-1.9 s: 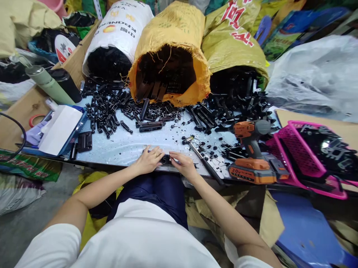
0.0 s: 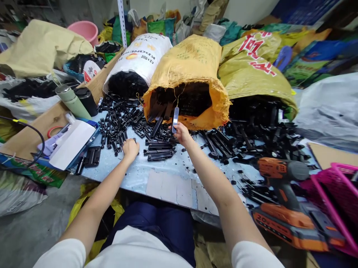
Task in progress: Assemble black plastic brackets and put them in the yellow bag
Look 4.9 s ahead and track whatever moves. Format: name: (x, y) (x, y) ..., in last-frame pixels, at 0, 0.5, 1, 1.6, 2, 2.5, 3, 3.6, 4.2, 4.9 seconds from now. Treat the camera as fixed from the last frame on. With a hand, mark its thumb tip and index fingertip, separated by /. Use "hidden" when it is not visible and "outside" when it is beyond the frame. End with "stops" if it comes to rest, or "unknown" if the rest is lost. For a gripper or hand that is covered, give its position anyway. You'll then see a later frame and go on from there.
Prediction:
black plastic bracket: (176, 119) (183, 185) (172, 181) (173, 179) (171, 180) (164, 178) (167, 188) (163, 184) (160, 183) (170, 185)
short black plastic arm: hidden (141, 165) (153, 177) (164, 178) hidden hidden hidden hidden hidden (161, 190)
long black plastic arm: hidden hidden hidden hidden hidden hidden (212, 144) (177, 195) (172, 192) (193, 199)
left hand: (136, 143)/(132, 143) (144, 165)/(142, 168) (155, 178)/(154, 177) (164, 182)/(168, 172) (164, 176)/(169, 167) (159, 178)/(161, 169) (160, 184)/(169, 180) (172, 196)/(171, 181) (171, 198)/(168, 183) (182, 163)/(183, 162)
right hand: (174, 126)/(174, 125) (186, 187)/(192, 172) (167, 184)/(170, 168) (170, 184)/(170, 168) (167, 182)/(170, 167) (163, 179)/(164, 166) (216, 148)/(213, 151) (175, 199)/(177, 194) (177, 194)/(179, 191) (239, 175)/(251, 178)

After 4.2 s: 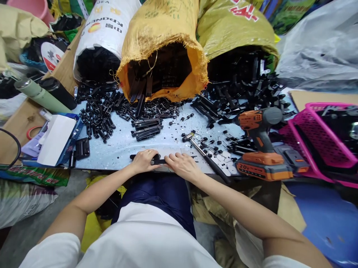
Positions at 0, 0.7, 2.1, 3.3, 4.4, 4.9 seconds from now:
black plastic bracket: (150, 158) (160, 157) (157, 156) (170, 204) (161, 166) (172, 218)
long black plastic arm: (161, 162) (182, 164) (170, 164) hidden hidden hidden
left hand: (161, 168)/(158, 156) (167, 135)/(168, 134) (144, 154)/(146, 151) (153, 186)/(153, 188) (150, 157)/(143, 162) (140, 206)/(158, 193)
right hand: (166, 163)/(169, 160) (223, 134)/(234, 134) (169, 153)/(171, 152) (188, 201)/(184, 196) (154, 175)/(157, 162) (163, 198)/(156, 193)

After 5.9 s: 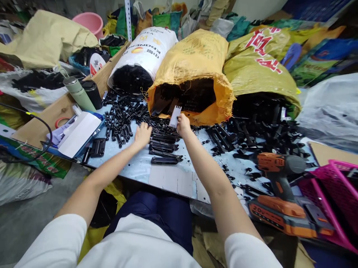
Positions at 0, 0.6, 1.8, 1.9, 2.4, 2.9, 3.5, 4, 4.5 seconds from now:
black plastic bracket: (175, 117) (166, 178) (172, 172) (173, 174) (179, 173) (168, 167) (172, 175) (161, 175) (163, 176)
short black plastic arm: hidden hidden (159, 170) (162, 171) (171, 172) hidden hidden hidden hidden
long black plastic arm: hidden hidden hidden hidden hidden hidden (215, 136) (175, 186) (181, 187)
left hand: (150, 134)/(152, 132) (146, 151)/(146, 145) (160, 173)/(159, 166) (166, 176)/(165, 168) (171, 175)/(174, 166) (165, 167)/(165, 162) (171, 179)/(179, 174) (175, 192)/(172, 175) (181, 190)/(178, 177)
right hand: (175, 114)/(174, 116) (158, 166)/(164, 155) (174, 170)/(170, 161) (175, 170)/(170, 162) (177, 179)/(175, 163) (174, 172)/(173, 160) (209, 141)/(215, 143) (179, 191)/(182, 187) (185, 191)/(188, 187)

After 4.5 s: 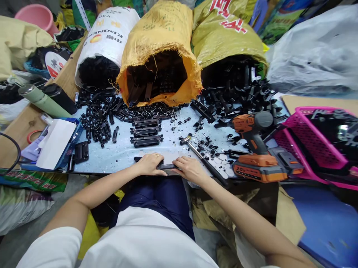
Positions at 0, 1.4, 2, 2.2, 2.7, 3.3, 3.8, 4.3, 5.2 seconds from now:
black plastic bracket: (151, 162) (155, 160) (164, 161) (160, 164) (166, 205) (141, 150) stops
black plastic bracket: hidden hidden hidden hidden hidden (148, 90) (165, 133) (170, 155) (157, 158)
short black plastic arm: (115, 134) (115, 134) (115, 134) (115, 134) (115, 134) (116, 131) (115, 145) (151, 158) (153, 154)
left hand: (168, 170)/(164, 158) (141, 160)/(145, 154) (164, 169)/(164, 157) (159, 165)/(154, 160) (141, 205)/(167, 185) (129, 137)/(122, 132) (117, 144)/(112, 139) (151, 159)/(154, 153) (151, 159)/(155, 149)
right hand: (172, 169)/(174, 165) (170, 160)/(170, 162) (170, 169)/(168, 159) (171, 170)/(181, 166) (154, 179)/(148, 163) (145, 97)/(152, 91) (168, 140)/(165, 133) (166, 156)/(168, 149) (155, 161)/(158, 146)

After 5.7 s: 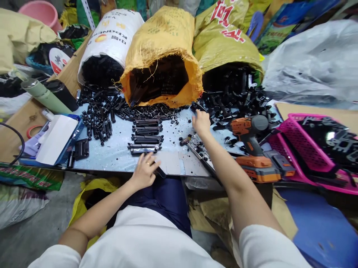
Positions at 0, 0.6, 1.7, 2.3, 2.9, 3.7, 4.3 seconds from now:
black plastic bracket: (159, 171) (150, 160) (157, 162) (157, 162) (155, 162) (163, 168) (166, 195)
long black plastic arm: (196, 109) (185, 125) (170, 168) (182, 171) (170, 172) hidden hidden
left hand: (153, 172)/(160, 162) (152, 161)/(155, 157) (175, 141)/(177, 135) (162, 132)/(162, 134) (142, 155)/(142, 155) (164, 175)/(162, 161) (159, 180)/(153, 181)
right hand: (191, 117)/(194, 113) (189, 133)/(190, 130) (173, 172)/(175, 167) (187, 117)/(188, 119) (170, 161)/(170, 162) (169, 173)/(165, 163) (176, 203)/(182, 187)

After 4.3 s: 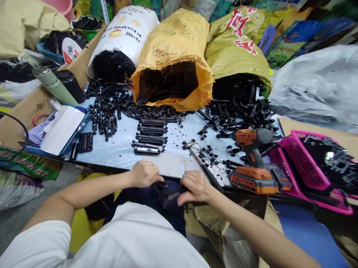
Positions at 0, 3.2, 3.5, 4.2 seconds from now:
orange and grey cordless drill: (253, 156) (158, 113) (158, 119) hidden
left hand: (163, 181)/(156, 180) (170, 137)/(161, 126) (164, 155)/(154, 140) (162, 154)/(155, 141)
right hand: (178, 205)/(185, 190) (149, 122)/(150, 119) (147, 130)/(148, 127) unknown

